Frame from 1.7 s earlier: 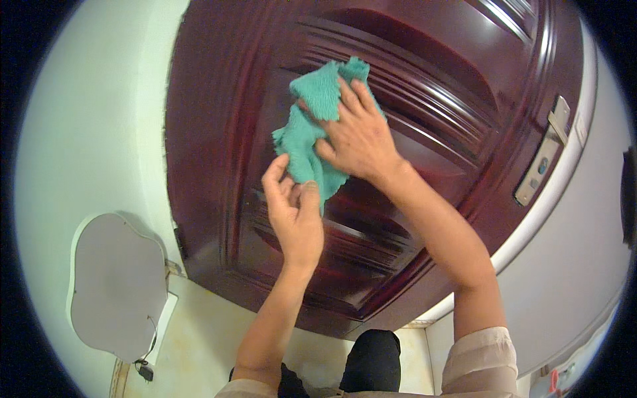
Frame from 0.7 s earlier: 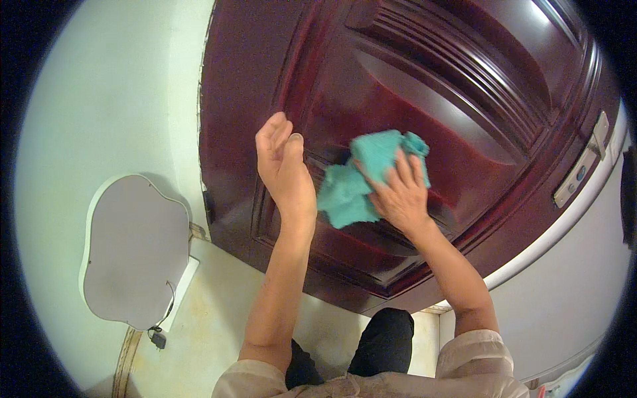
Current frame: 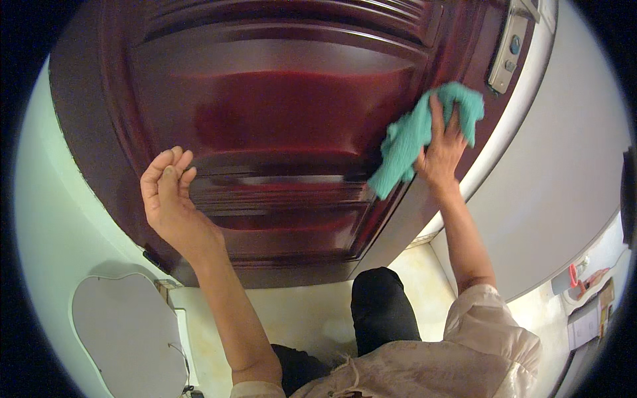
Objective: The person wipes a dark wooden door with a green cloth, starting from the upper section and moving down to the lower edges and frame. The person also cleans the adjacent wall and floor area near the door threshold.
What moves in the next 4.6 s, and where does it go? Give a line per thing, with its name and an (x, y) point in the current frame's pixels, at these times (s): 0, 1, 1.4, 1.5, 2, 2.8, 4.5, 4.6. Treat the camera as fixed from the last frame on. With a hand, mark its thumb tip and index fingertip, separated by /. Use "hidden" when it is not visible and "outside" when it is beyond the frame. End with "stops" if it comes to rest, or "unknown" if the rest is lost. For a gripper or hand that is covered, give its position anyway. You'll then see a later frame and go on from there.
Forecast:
green cleaning cloth: (420, 129) (318, 158) (251, 71) (289, 97) (140, 192) (97, 63) outside outside
left hand: (169, 166)/(170, 154) (341, 174)/(332, 143) (286, 90)/(261, 55) (314, 111)/(298, 69) (128, 180)/(109, 182) (85, 64)/(76, 66) outside outside
right hand: (417, 138)/(430, 100) (355, 188)/(363, 164) (343, 194)/(338, 178) (332, 199)/(324, 187) (279, 214)/(267, 208) (172, 196)/(159, 184) outside outside

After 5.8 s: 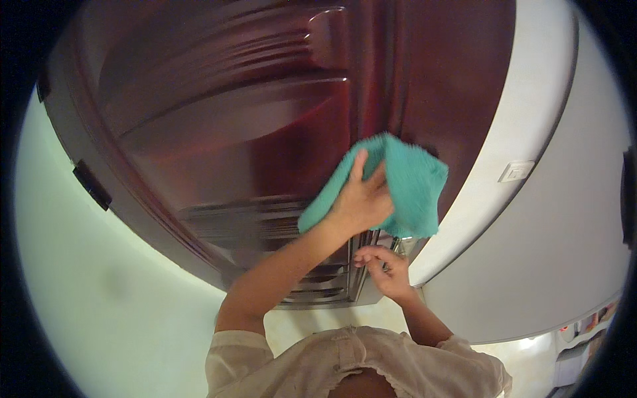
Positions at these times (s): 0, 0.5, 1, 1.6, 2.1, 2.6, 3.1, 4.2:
green cleaning cloth: (394, 185) (428, 79) (316, 126) (231, 81) (144, 122) (170, 212) (182, 229) (171, 123)
left hand: (395, 193)/(405, 174) (461, 109)/(477, 77) (330, 135)/(319, 102) (255, 74)/(228, 44) (144, 106)/(118, 101) (173, 200)/(160, 197) (186, 221)/(179, 220) (185, 115)/(167, 90)
right hand: (365, 257)/(359, 255) (432, 201)/(436, 187) (414, 170)/(422, 145) (359, 157)/(354, 140) (284, 149)/(271, 128) (227, 167)/(213, 158) (242, 158)/(231, 150) (226, 166)/(214, 153)

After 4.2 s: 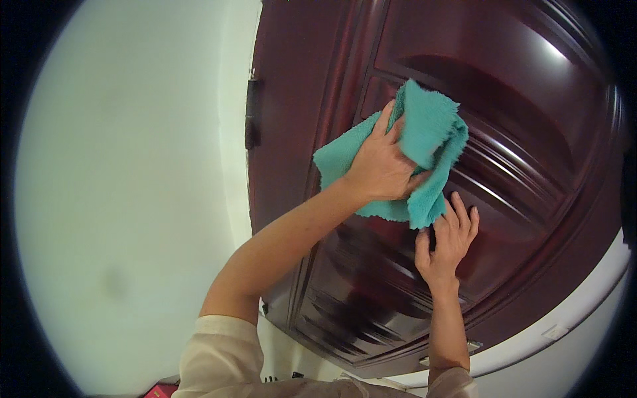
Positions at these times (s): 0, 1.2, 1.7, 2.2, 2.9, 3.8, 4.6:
green cleaning cloth: (406, 151) (476, 82) (536, 90) (525, 49) hidden (565, 185) outside
left hand: (426, 159)/(424, 122) (468, 65)/(470, 18) outside (428, 19)/outside (504, 71)/(507, 27) (561, 256)/(597, 225) outside
right hand: (429, 227)/(430, 211) (424, 87)/(453, 4) (537, 82)/(557, 57) (518, 13)/outside unknown

